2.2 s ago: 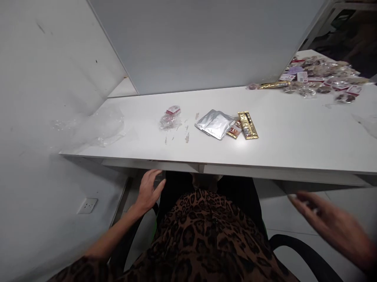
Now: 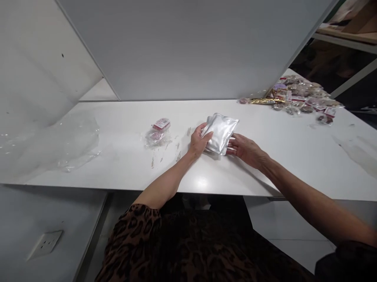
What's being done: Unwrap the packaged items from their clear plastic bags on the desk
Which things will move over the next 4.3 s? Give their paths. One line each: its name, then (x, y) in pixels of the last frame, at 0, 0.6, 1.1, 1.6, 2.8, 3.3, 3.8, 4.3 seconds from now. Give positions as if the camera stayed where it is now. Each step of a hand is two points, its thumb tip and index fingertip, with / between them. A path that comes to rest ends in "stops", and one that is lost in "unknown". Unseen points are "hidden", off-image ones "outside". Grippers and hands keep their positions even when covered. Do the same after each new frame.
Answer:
silver foil pouches: (220, 133) (281, 145) (289, 89) stops
clear plastic bag for cards: (161, 127) (161, 127) (161, 127) (161, 127) (198, 123) (216, 134) (202, 128) (210, 129)
red and white cards: (161, 124) (161, 124) (161, 124) (161, 124) (197, 128) (215, 137) (203, 134) (207, 134)
left hand: (213, 131)/(206, 123) (222, 140)/(212, 128) (218, 141)/(213, 130) (207, 132)/(211, 126) (189, 118)/(200, 119) (215, 129)/(218, 138) (200, 124)/(206, 127) (200, 122)/(211, 127)
right hand: (232, 135)/(228, 136) (276, 141)/(280, 140) (263, 105)/(269, 105) (211, 131)/(213, 129) (203, 125)/(206, 114) (215, 112)/(223, 121) (214, 114)/(213, 116) (220, 112)/(223, 119)

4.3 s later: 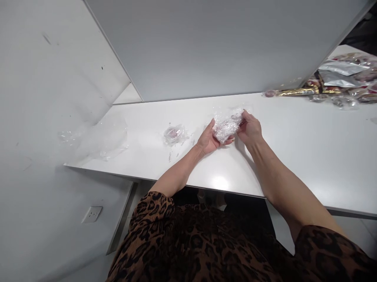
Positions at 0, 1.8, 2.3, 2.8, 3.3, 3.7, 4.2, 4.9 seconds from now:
clear plastic bag for cards: (227, 125) (223, 137) (217, 129) (210, 130) (213, 125) (214, 127) (208, 134) (215, 131)
red and white cards: (224, 130) (221, 128) (226, 122) (227, 126) (227, 121) (227, 126) (233, 130) (230, 132)
left hand: (216, 119)/(229, 123) (221, 126)/(224, 127) (208, 121)/(211, 118) (217, 123)/(221, 121) (208, 118)/(217, 115) (203, 116)/(212, 112) (202, 120)/(208, 119) (205, 113)/(218, 111)
right hand: (240, 107)/(243, 115) (236, 108)/(235, 116) (223, 121)/(228, 117) (223, 112)/(229, 119) (217, 122)/(227, 115) (226, 112)/(228, 118) (225, 127)/(231, 120) (241, 105)/(243, 111)

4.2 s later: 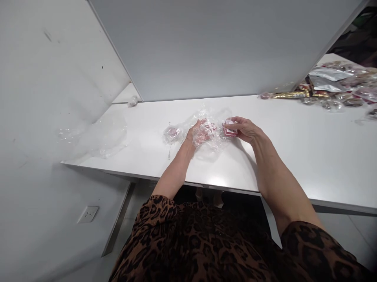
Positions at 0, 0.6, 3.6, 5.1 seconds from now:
clear plastic bag for cards: (206, 133) (217, 130) hidden (106, 143)
red and white cards: (230, 129) (227, 131) (245, 130) hidden
left hand: (201, 119)/(207, 119) (204, 113)/(216, 111) unknown
right hand: (223, 126)/(229, 120) (238, 105)/(240, 112) (256, 118)/(256, 120) unknown

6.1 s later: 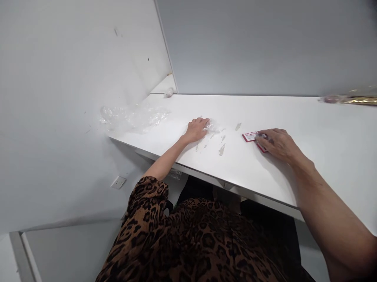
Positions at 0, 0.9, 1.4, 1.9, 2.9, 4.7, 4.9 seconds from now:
red and white cards: (255, 139) (266, 140) stops
clear plastic bag for round pink items: (207, 126) (260, 115) (248, 133) (238, 151) (245, 135) (269, 149) (272, 149)
left hand: (206, 132)/(210, 121) (233, 116)/(242, 115) unknown
right hand: (258, 138)/(256, 135) (281, 104)/(267, 104) (300, 135)/(264, 134) (275, 107)/(276, 117) (256, 125)/(258, 120) (291, 105)/(285, 115) (296, 105)/(287, 114)

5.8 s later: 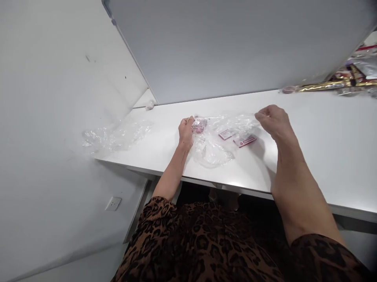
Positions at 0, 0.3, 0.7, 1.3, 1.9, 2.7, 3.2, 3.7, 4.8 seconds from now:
clear plastic bag for round pink items: (218, 137) (214, 137) (207, 119) (184, 127) (170, 132) (170, 131) (174, 130) hidden (126, 132)
small round pink packet: (200, 125) (211, 116) (213, 112) (203, 123) (200, 121) (206, 147) (229, 139) hidden hidden
small round pink packet: hidden (207, 139) (212, 144) (212, 144) (212, 144) (214, 160) (227, 145) (240, 130) (240, 130)
left hand: (195, 114)/(193, 120) (212, 105)/(206, 113) (188, 88)/(192, 94) unknown
right hand: (256, 113)/(260, 112) (258, 100)/(264, 98) (253, 101)/(255, 103) (231, 120)/(230, 119) (200, 125)/(202, 119) (205, 151)/(207, 144) (230, 137)/(231, 138) (221, 147)/(216, 147) (224, 148)/(222, 146)

